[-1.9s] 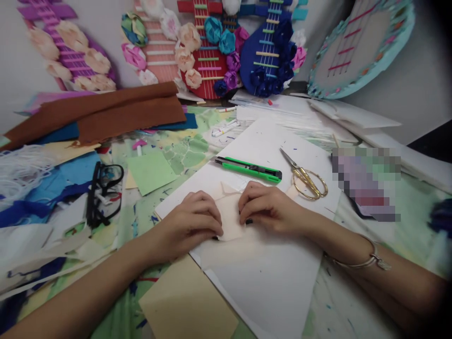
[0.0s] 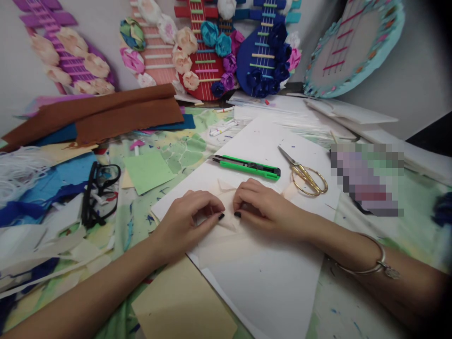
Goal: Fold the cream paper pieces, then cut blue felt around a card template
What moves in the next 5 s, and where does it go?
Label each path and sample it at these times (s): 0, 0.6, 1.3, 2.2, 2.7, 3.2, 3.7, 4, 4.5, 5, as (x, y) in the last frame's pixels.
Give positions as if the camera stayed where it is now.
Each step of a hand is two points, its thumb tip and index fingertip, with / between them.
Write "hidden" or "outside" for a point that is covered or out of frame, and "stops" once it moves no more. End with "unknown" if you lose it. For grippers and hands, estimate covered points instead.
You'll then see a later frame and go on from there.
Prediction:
left hand: (218, 212)/(223, 214) (219, 213)/(223, 215) (219, 214)/(225, 219) (221, 215)/(235, 219) (218, 215)/(233, 219) (218, 215)/(234, 218) (218, 216)/(224, 213) (217, 215)/(221, 218) (218, 214)/(222, 219) (223, 248)/(230, 236)
right hand: (243, 210)/(239, 216) (241, 208)/(240, 212) (239, 210)/(241, 213) (247, 214)/(237, 222) (244, 228)/(235, 240) (248, 224)/(237, 235) (246, 222)/(235, 230) (247, 220)/(234, 230) (242, 222)/(225, 225) (236, 222)/(228, 226)

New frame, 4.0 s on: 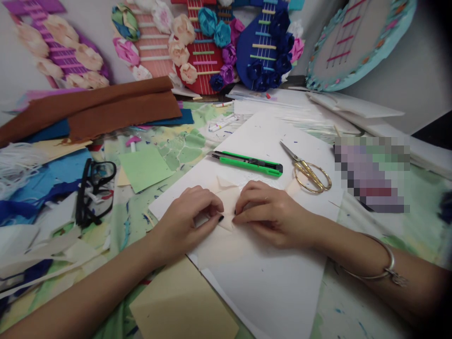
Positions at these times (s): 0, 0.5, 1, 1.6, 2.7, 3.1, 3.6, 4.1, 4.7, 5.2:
cream paper piece: (228, 223) (227, 224) (229, 222) (232, 224) (233, 224) (233, 224) (236, 223) (237, 227) (222, 230) (221, 229)
left hand: (217, 213)/(221, 216) (218, 213)/(222, 218) (224, 248)/(231, 235) (221, 265)/(232, 241) (219, 263)/(237, 234) (218, 261)/(237, 233) (218, 262)/(238, 236) (216, 264)/(233, 241) (208, 233)/(217, 226) (211, 226)/(218, 217)
right hand: (248, 219)/(235, 229) (243, 220)/(225, 224) (237, 220)/(228, 225) (246, 217)/(232, 218) (241, 217)/(241, 218) (241, 220)/(239, 213) (255, 213)/(241, 211) (249, 213)/(240, 214) (235, 244)/(235, 247) (235, 245)/(233, 249)

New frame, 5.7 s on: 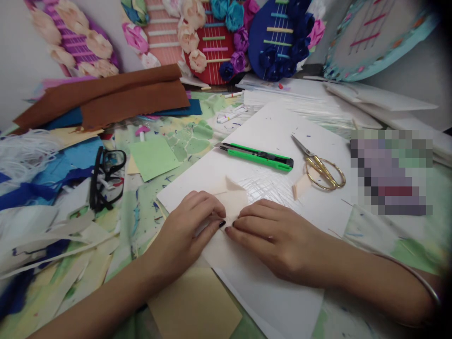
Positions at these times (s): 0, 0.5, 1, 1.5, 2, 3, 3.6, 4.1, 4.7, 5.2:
cream paper piece: (227, 223) (222, 231) (217, 231) (228, 224) (229, 226) (235, 224) (240, 224) (234, 222) (233, 214) (240, 220)
left hand: (217, 217)/(223, 222) (219, 222)/(225, 220) (203, 211)/(215, 212) (210, 249)/(232, 240) (214, 252)/(232, 240) (223, 275)/(240, 240) (227, 269)/(231, 244) (219, 244)/(224, 234) (221, 234)/(229, 222) (224, 230)/(239, 220)
right hand: (241, 242)/(230, 236) (237, 245)/(235, 243) (238, 244)/(238, 244) (245, 243)/(239, 241) (250, 230)/(234, 230) (245, 215)/(245, 219) (269, 199)/(253, 199) (258, 205)/(249, 204) (254, 216)/(239, 192) (254, 215)/(245, 209)

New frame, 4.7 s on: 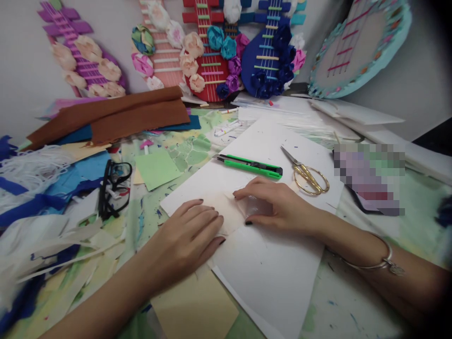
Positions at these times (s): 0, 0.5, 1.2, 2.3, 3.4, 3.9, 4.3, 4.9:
cream paper piece: (229, 218) (235, 223) (233, 223) (231, 223) (227, 226) (226, 225) stops
left hand: (219, 236)/(226, 225) (221, 232)/(234, 223) (220, 230)/(233, 212) (224, 233)/(233, 205) (219, 234)/(225, 203) (224, 235)/(232, 199) (224, 234)/(232, 199) (205, 228)/(212, 203)
right hand: (248, 219)/(234, 198) (248, 218)/(240, 213) (250, 220)/(239, 222) (247, 216)/(240, 218) (243, 217)/(240, 197) (242, 226)/(240, 198) (241, 226)/(240, 198) (251, 212)/(240, 202)

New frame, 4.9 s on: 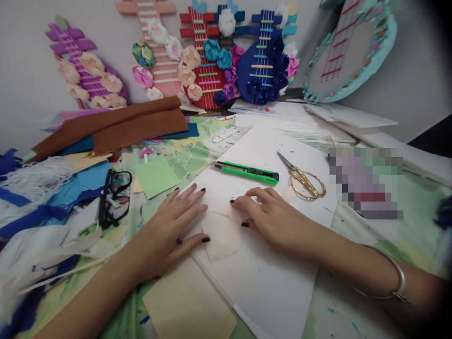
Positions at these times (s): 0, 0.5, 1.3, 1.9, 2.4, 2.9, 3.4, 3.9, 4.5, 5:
cream paper piece: (220, 232) (225, 224) (226, 218) (226, 215) (227, 211) stops
left hand: (203, 235)/(210, 211) (218, 249)/(221, 247) (207, 237)/(219, 232) (215, 235)/(221, 233) (212, 225)/(214, 230) (211, 222)/(212, 230) (215, 229)/(225, 227) (217, 239)/(229, 230) (203, 240)/(218, 239) (206, 248)/(225, 237)
right hand: (248, 218)/(237, 208) (253, 204)/(242, 200) (247, 211)/(242, 217) (247, 216)/(243, 219) (246, 214)/(246, 216) (247, 213)/(247, 216) (247, 214)/(240, 216) (245, 221)/(239, 225) (256, 214)/(254, 227) (255, 206)/(244, 211)

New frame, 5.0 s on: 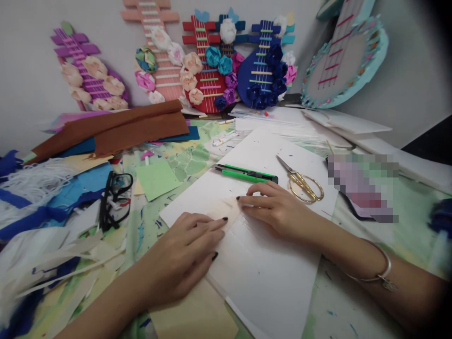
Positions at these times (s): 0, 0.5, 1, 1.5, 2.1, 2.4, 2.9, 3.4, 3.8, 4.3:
left hand: (207, 250)/(225, 240) (209, 237)/(223, 224) (214, 237)/(221, 230) (216, 239)/(221, 233) (211, 229)/(216, 231) (213, 227)/(215, 231) (214, 226)/(214, 232) (214, 224)/(214, 231) (214, 224)/(214, 230) (220, 234)/(232, 229)
right hand: (255, 209)/(244, 214) (249, 215)/(238, 204) (246, 217)/(241, 224) (249, 213)/(241, 218) (246, 218)/(244, 219) (247, 218)/(245, 219) (244, 216)/(245, 220) (245, 216)/(245, 221) (243, 215)/(245, 221) (238, 222)/(236, 230)

